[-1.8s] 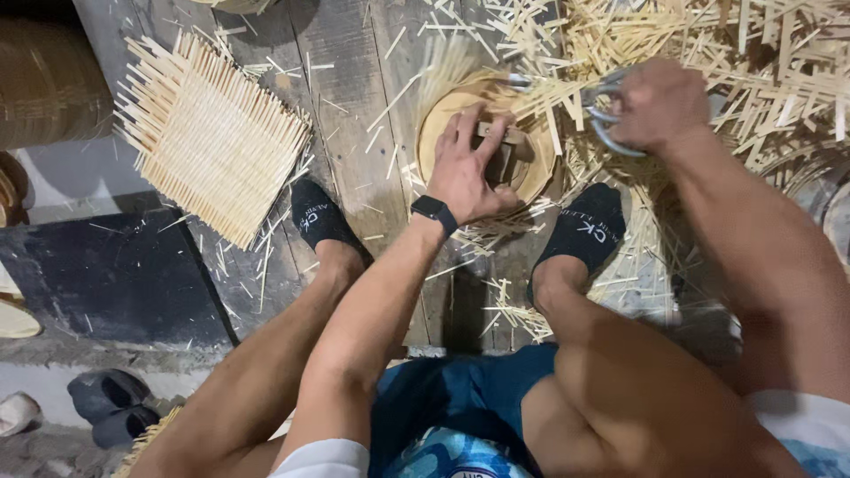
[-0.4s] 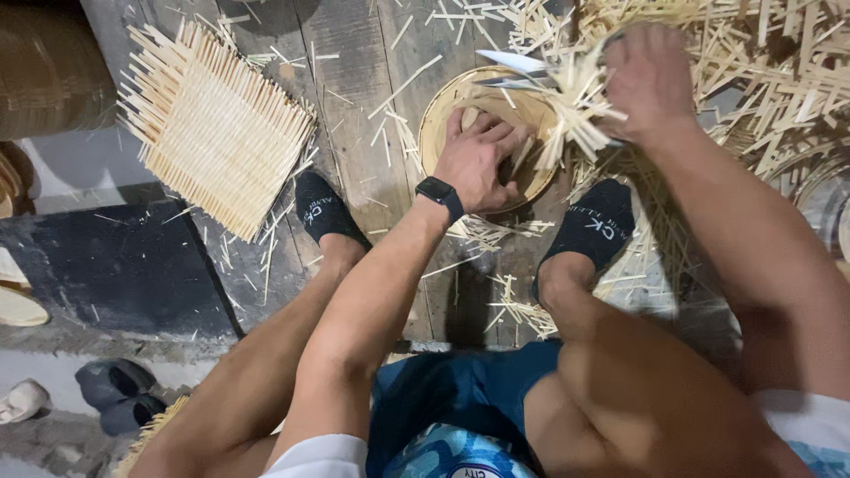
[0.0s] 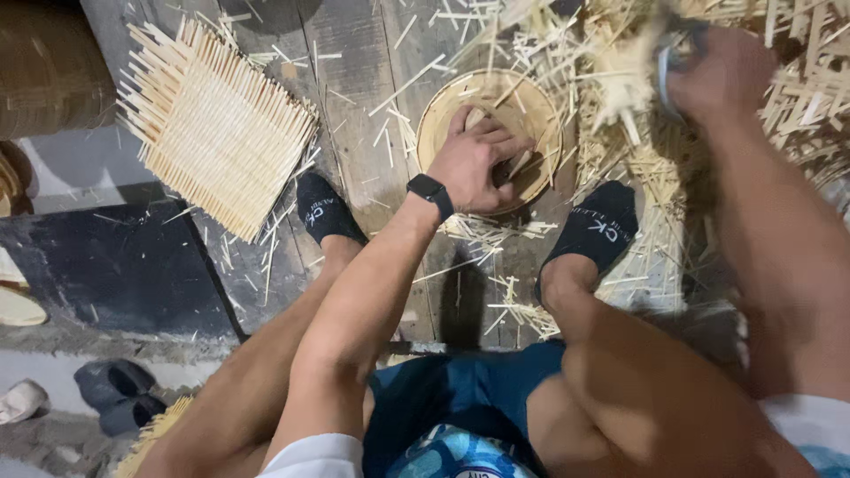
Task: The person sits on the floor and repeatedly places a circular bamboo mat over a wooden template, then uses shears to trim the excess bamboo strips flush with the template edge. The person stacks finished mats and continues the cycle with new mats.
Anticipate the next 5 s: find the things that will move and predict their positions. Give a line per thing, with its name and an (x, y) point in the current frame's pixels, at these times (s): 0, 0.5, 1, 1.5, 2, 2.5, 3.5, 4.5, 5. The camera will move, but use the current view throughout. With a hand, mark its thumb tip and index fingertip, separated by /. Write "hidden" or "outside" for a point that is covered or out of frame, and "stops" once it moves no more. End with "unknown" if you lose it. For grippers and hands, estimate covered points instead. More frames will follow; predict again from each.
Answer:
round wooden template with base: (497, 143) (493, 156) (506, 160) (497, 151) (496, 130) (508, 115) (637, 120) (635, 159) (551, 112)
round woven bamboo tray: (489, 139) (497, 148) (510, 154) (500, 149) (497, 130) (483, 106) (442, 108) outside outside
left hand: (507, 185)/(529, 142) (505, 87)/(495, 77) (529, 84)/(519, 73) (438, 138)/(426, 138) (461, 182)/(467, 179) (466, 174)/(455, 141) (504, 152)/(486, 108) outside (453, 77)/(454, 79)
right hand: (670, 51)/(689, 43) (615, 145)/(653, 122) (563, 154)/(575, 158) (554, 170)/(568, 169) (552, 172)/(555, 172) (544, 164)/(576, 110) (673, 154)/(642, 153) (665, 189)/(659, 150) (593, 104)/(555, 86)

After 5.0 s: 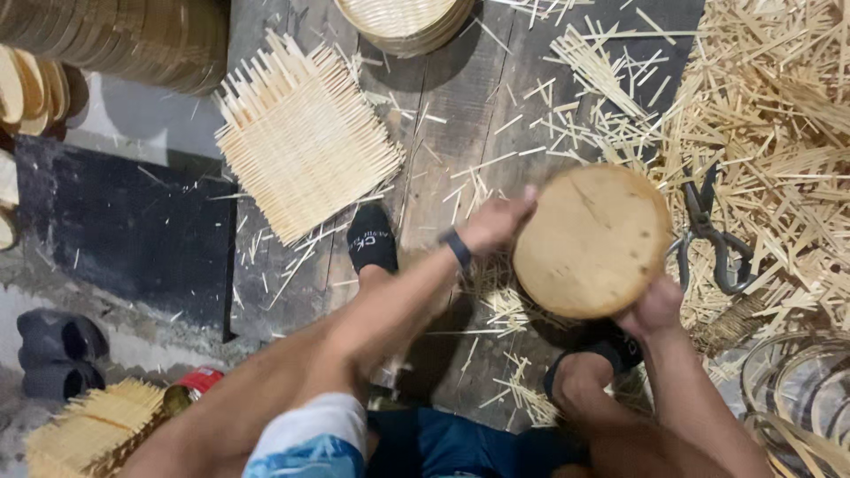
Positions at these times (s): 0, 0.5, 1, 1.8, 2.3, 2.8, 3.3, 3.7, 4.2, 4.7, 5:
round wooden template with base: (592, 240) (548, 214) (547, 212) hidden hidden hidden hidden hidden hidden hidden hidden
square woven bamboo mat: (308, 142) (308, 142) (311, 129) (544, 223) (532, 229) (508, 220) (554, 220) stops
thin bamboo hoop: hidden hidden hidden hidden hidden outside outside (667, 268) (593, 264) (566, 216) (548, 225)
left hand: (522, 184)/(517, 183) (371, 162)/(364, 142) (333, 202)/(323, 189) (508, 296)/(536, 278) (467, 224)/(450, 211) (447, 227)/(422, 195) (467, 193)/(445, 156) (548, 133)/(578, 155) (506, 152)/(499, 195) (477, 151)/(480, 166) (477, 200)/(474, 189)
right hand: (644, 254)/(611, 226) (606, 255)/(596, 254) (661, 272)/(648, 271) (616, 249)/(611, 239) (599, 269)/(605, 254) (847, 440)/outside outside outside/(827, 335) (763, 234)/(694, 229) (665, 231)/(668, 215) (627, 231)/(632, 223)

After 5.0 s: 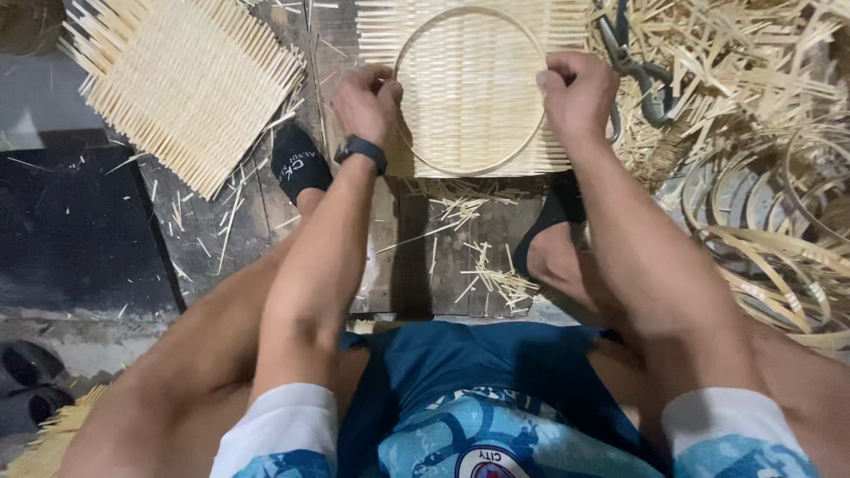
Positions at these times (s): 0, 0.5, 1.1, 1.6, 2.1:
thin bamboo hoop: (470, 90) (468, 98) (483, 69) (480, 77) (484, 67)
left hand: (393, 84)/(387, 73) (394, 81)/(385, 78) (404, 61)/(397, 61) (432, 25)/(427, 9) outside
right hand: (547, 72)/(551, 62) (543, 73)/(545, 64) (556, 58)/(563, 53) (485, 115)/(504, 49) (432, 154)/(433, 103)

